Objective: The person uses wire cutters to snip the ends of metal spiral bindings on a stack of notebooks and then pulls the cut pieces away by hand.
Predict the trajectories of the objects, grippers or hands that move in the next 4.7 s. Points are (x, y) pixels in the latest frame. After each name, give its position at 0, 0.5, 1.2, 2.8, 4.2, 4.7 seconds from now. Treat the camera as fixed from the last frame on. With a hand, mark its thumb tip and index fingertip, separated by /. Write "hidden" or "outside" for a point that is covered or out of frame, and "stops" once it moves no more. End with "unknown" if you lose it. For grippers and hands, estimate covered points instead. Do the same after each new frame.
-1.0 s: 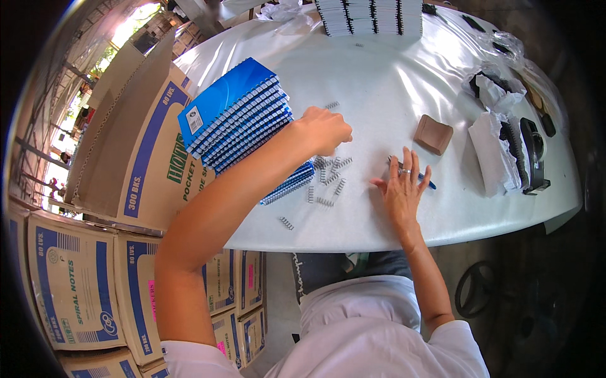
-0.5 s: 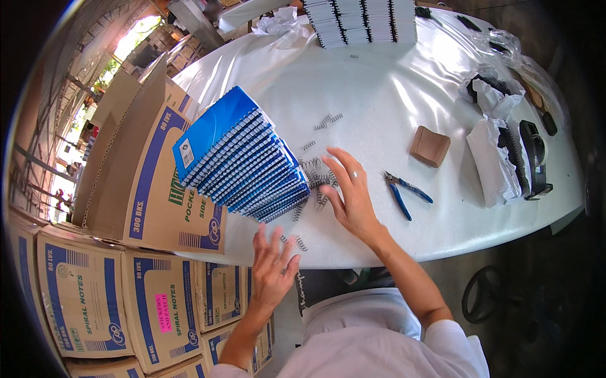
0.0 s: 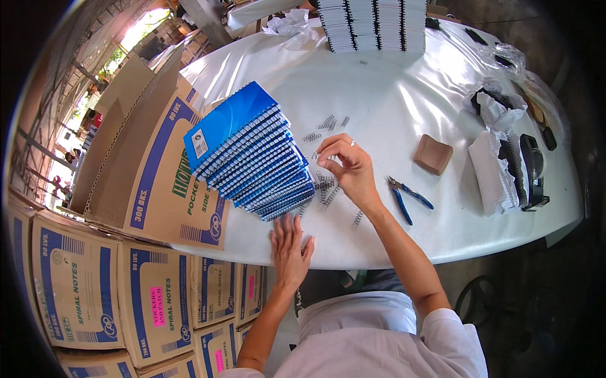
stack of blue spiral notebooks: (251, 156) (251, 156) (251, 156) (251, 156) (251, 156) (243, 168)
bunch of cut spiral wire pieces: (326, 184) (326, 190) (328, 122) (437, 69) hidden hidden
single cut spiral wire piece: hidden hidden (307, 165) (307, 165) (299, 126) hidden
left hand: (312, 241)/(295, 217) (319, 232)/(306, 211) (359, 208)/(347, 178) (377, 188)/(384, 169) (277, 258)/(238, 247) (275, 228)/(259, 220)
right hand: (321, 164)/(322, 159) (329, 212)/(326, 185) (321, 135)/(321, 117) (435, 74)/(432, 74) (309, 129)/(299, 125) (514, 97)/(518, 95)

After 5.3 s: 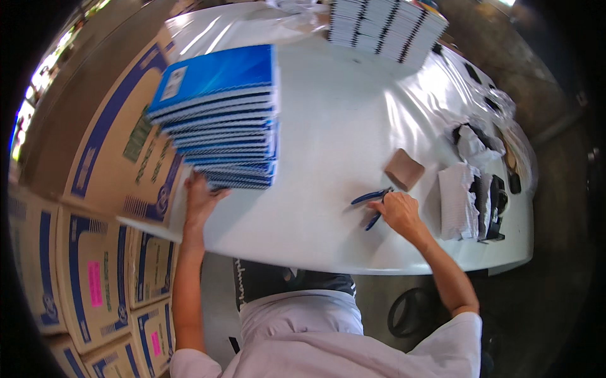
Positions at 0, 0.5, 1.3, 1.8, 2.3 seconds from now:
stack of blue spiral notebooks: (223, 115) (251, 113) (260, 103) stops
blue-handled wire cutters: (374, 203) (332, 200) (277, 202) (276, 192) (275, 193)
left hand: (228, 193)/(211, 170) (255, 186)/(203, 161) (259, 179)/(205, 156) stops
right hand: (373, 201)/(387, 205) (345, 205)/(343, 181) (306, 193)/(288, 184) (303, 188)/(285, 184) (305, 191)/(305, 182)

